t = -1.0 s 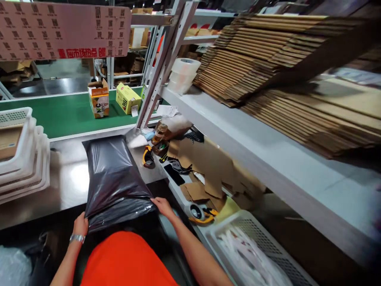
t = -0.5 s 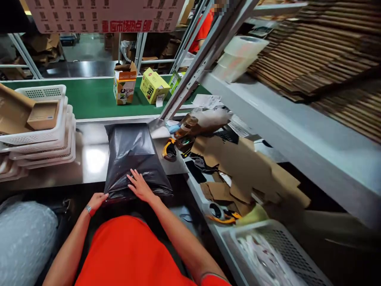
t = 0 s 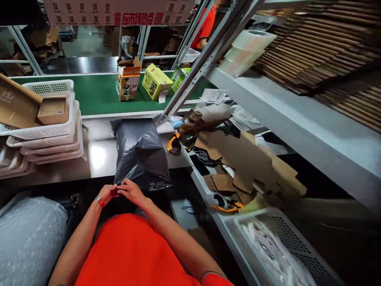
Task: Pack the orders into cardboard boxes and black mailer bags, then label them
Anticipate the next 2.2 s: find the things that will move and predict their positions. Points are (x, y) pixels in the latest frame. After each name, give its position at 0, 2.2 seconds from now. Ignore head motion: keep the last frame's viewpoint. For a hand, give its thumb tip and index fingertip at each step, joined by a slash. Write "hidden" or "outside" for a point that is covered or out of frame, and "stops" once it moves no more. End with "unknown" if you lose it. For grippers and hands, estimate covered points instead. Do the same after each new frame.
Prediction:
black mailer bag parcel: (140, 155) (154, 157)
left hand: (119, 184)/(118, 189) (161, 167)/(158, 154)
right hand: (118, 190)/(117, 188) (211, 204)/(208, 196)

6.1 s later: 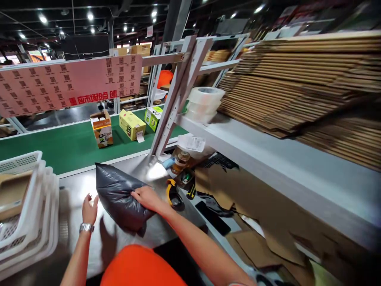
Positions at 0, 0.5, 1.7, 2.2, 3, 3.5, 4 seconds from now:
black mailer bag parcel: (122, 197) (127, 200) (130, 203) (130, 203) (130, 203) (123, 194) (128, 196)
yellow tape dispenser: (174, 195) (174, 195) (158, 168) (124, 172) (124, 177) (171, 206) (168, 219)
left hand: (97, 195)/(92, 194) (111, 181)/(115, 175) (112, 159)/(117, 167) (94, 165)/(95, 170) (168, 262)/(173, 254) (142, 226)/(148, 208) (116, 205)/(114, 188)
right hand: (132, 192)/(135, 200) (129, 194)/(131, 194) (167, 167)/(156, 159) (119, 176)/(120, 166) (124, 179)/(123, 171) (174, 216)/(167, 202) (171, 231)/(166, 219)

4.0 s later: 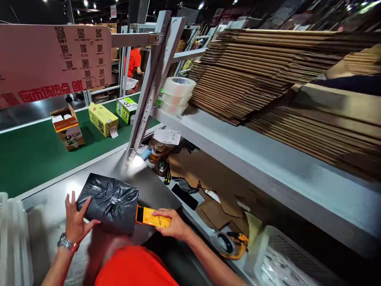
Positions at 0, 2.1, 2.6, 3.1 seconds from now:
black mailer bag parcel: (111, 203) hidden (108, 225) (109, 233)
yellow tape dispenser: (153, 218) outside outside outside
right hand: (157, 229)/(151, 218) (152, 275)/(144, 264) outside outside

